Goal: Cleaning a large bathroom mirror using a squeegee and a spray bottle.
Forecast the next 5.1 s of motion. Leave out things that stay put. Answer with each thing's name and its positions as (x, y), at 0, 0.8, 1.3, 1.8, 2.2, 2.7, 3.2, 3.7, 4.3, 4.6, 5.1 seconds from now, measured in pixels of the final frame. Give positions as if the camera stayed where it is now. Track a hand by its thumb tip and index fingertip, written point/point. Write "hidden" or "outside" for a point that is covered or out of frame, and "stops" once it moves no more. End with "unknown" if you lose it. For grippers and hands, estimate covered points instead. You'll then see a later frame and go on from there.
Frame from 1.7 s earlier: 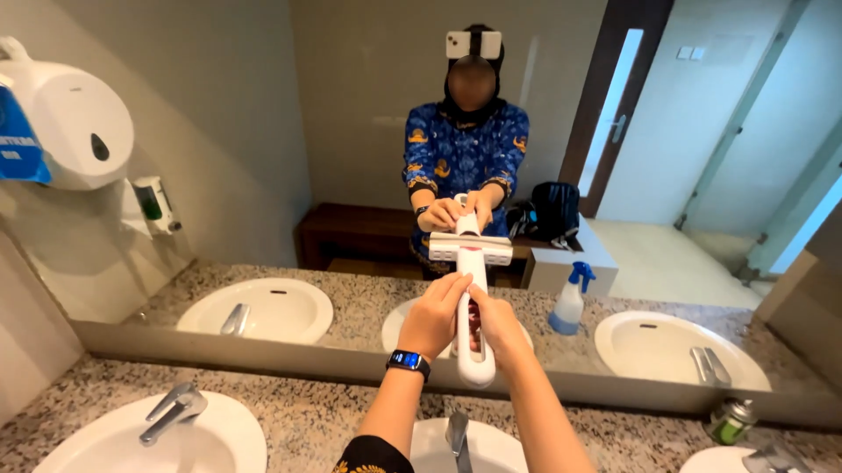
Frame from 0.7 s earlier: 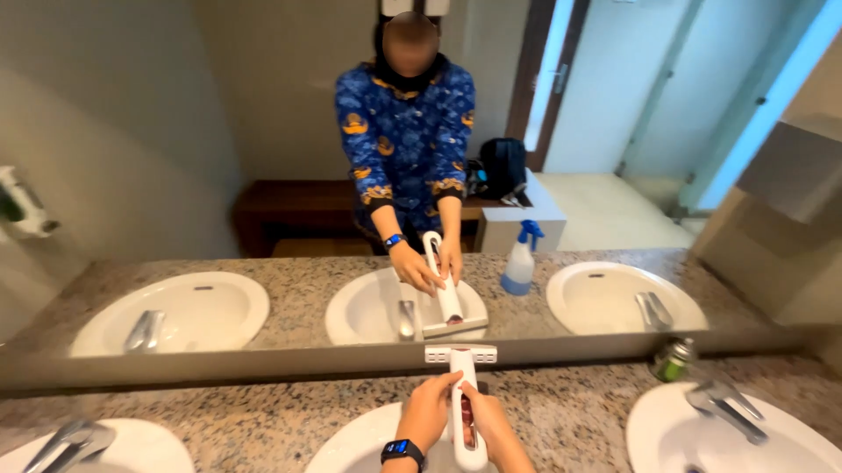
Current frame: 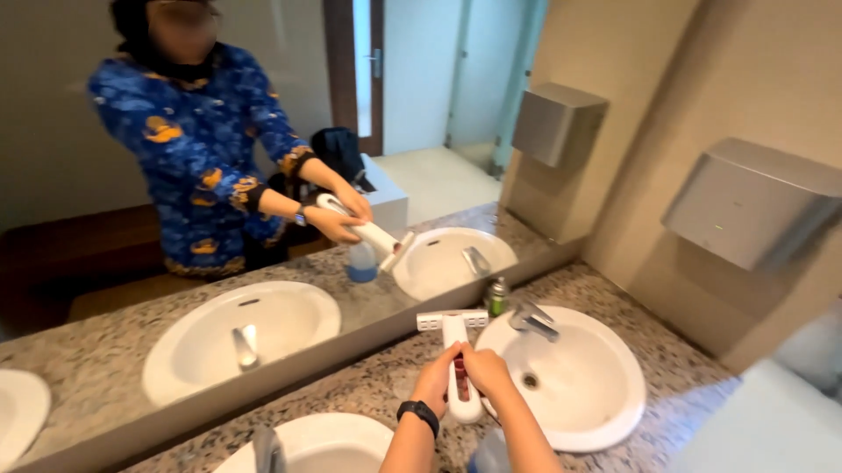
white handheld squeegee: (457, 355) (464, 396) (472, 408) (412, 374) (358, 368) (349, 363) (381, 339) (382, 308) (405, 307) (433, 306) (424, 339)
spray bottle with blue trigger: (489, 455) (532, 436) (533, 401) (488, 395) (435, 405) (443, 420) (500, 373) (530, 308) (560, 315) (568, 336) (540, 386)
left hand: (456, 344)/(464, 360) (471, 390)/(471, 400) (475, 400)/(475, 413) (421, 370)/(412, 380) (369, 357)/(362, 371) (355, 350)/(350, 367) (387, 327)/(382, 344) (389, 299)/(381, 315) (413, 297)/(402, 311) (443, 295)/(432, 308) (430, 327)/(424, 342)
right hand: (464, 342)/(462, 370) (497, 418)/(525, 388) (502, 405)/(513, 373) (457, 352)/(453, 342) (411, 345)/(408, 328) (418, 336)/(414, 346) (464, 297)/(457, 304) (486, 239)/(476, 252) (533, 235)/(523, 252) (538, 258)/(531, 275) (498, 317)/(496, 332)

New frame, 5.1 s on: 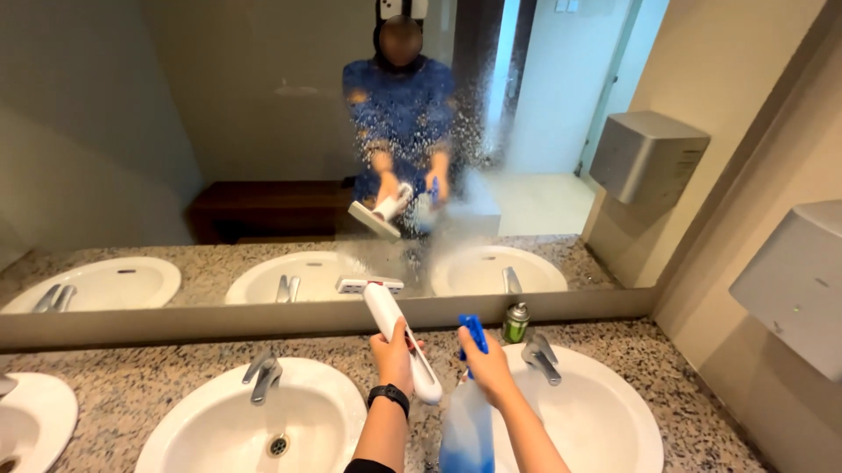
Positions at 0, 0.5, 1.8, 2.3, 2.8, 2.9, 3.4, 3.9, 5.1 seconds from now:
white handheld squeegee: (393, 328) (404, 342) (449, 301) (422, 199) (388, 73) (386, 62) (394, 69) (392, 119) (381, 215)
spray bottle with blue trigger: (468, 407) (468, 415) (438, 412) stops
left hand: (400, 318)/(396, 332) (411, 330)/(406, 344) (448, 294)/(455, 304) (411, 188)/(426, 204) (373, 48)/(386, 74) (372, 36)/(386, 57) (381, 43)/(387, 67) (381, 99)/(389, 121) (372, 201)/(382, 218)
right hand: (462, 329)/(460, 345) (479, 336)/(476, 358) (486, 330)/(470, 337) (429, 201)/(421, 216) (391, 56)/(377, 72) (391, 44)/(378, 61) (393, 53)/(380, 76) (395, 105)/(382, 129) (386, 206)/(375, 228)

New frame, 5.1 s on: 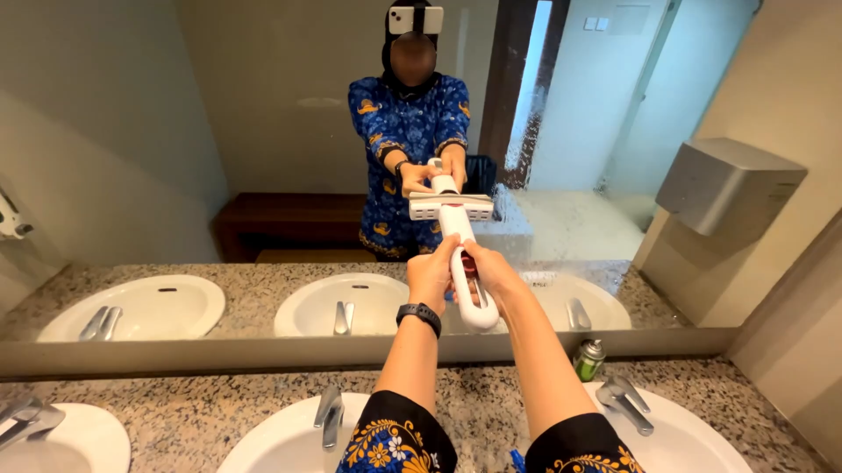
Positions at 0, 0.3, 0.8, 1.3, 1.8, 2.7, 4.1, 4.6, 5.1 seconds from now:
white handheld squeegee: (462, 250) (455, 279) (442, 318) (437, 349) (436, 366) (519, 219) (547, 154) (517, 223) (500, 288)
left hand: (454, 234)/(461, 252) (447, 266)/(454, 281) (435, 308)/(443, 324) (431, 337)/(438, 352) (431, 355)/(436, 373) (515, 202)/(521, 223) (544, 133)/(543, 155) (511, 210)/(514, 226) (495, 277)/(500, 292)
right hand: (468, 240)/(454, 263) (460, 269)/(447, 293) (449, 310)/(439, 331) (443, 342)/(437, 363) (441, 362)/(433, 382) (528, 209)/(511, 233) (555, 140)/(540, 164) (522, 213)/(509, 238) (505, 280)/(496, 304)

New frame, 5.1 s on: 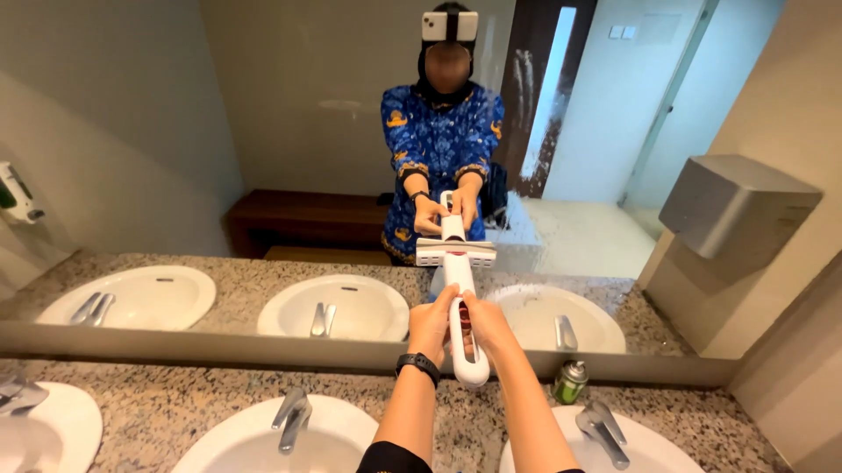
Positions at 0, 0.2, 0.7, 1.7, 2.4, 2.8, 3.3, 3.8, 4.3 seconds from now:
white handheld squeegee: (460, 300) (456, 318) (453, 366) (466, 364) (524, 168) (566, 28) (564, 36) (559, 130) (527, 213)
left hand: (453, 287)/(459, 304) (447, 308)/(453, 325) (446, 354)/(452, 370) (459, 349)/(465, 364) (515, 148)/(519, 174) outside/(560, 28) (559, 3)/(553, 35) (555, 106)/(554, 130) (522, 199)/(525, 213)
right hand: (467, 291)/(456, 316) (461, 311)/(452, 335) (458, 358)/(450, 382) (472, 354)/(461, 371) (533, 157)/(515, 184) (577, 7)/(550, 50) (576, 14)/(553, 49) (569, 116)/(550, 146) (535, 205)/(522, 232)

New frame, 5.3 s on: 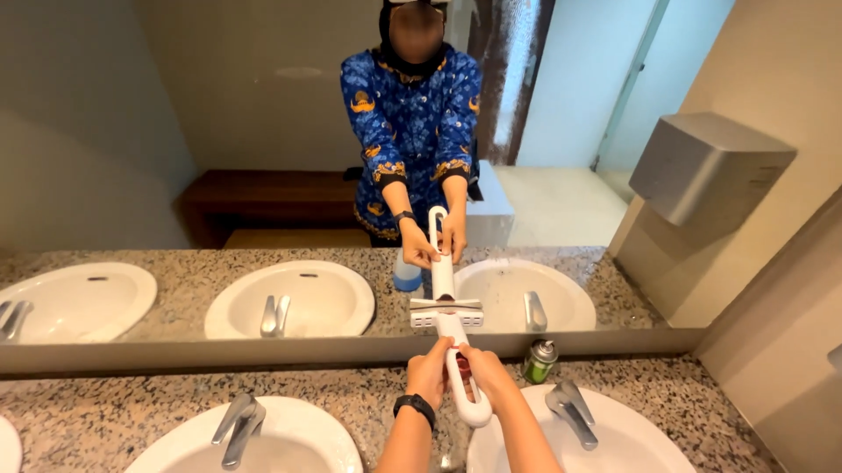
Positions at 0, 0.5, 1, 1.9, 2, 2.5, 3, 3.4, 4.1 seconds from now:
white handheld squeegee: (455, 349) (451, 369) (454, 385) (518, 283) (524, 257) (449, 77) outside outside (566, 69)
left hand: (448, 338)/(454, 350) (446, 357)/(452, 366) (449, 369)/(453, 379) (509, 261)/(516, 276) (512, 232)/(521, 254) (419, 68)/(462, 73) outside outside (539, 63)/(563, 95)
right hand: (463, 344)/(454, 366) (458, 364)/(450, 382) (460, 376)/(452, 393) (528, 268)/(512, 295) (531, 244)/(516, 276) (546, 40)/(475, 62) outside outside (586, 61)/(613, 59)

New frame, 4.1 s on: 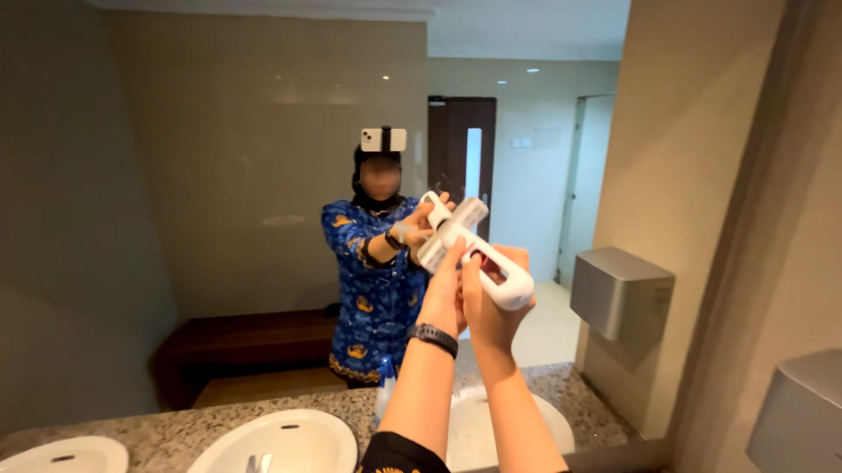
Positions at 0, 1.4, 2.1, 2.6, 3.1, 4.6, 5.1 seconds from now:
white handheld squeegee: (471, 252) (444, 243) (436, 252) (420, 322) (408, 406) outside (451, 313)
left hand: (459, 243)/(478, 261) (432, 215)/(438, 241) (424, 228)/(425, 237) (412, 302)/(418, 322) (402, 385)/(408, 403) outside (444, 292)/(451, 313)
right hand: (474, 256)/(490, 254) (449, 227)/(438, 241) (442, 236)/(432, 247) (427, 311)/(422, 320) (415, 395)/(411, 398) outside (459, 303)/(452, 307)

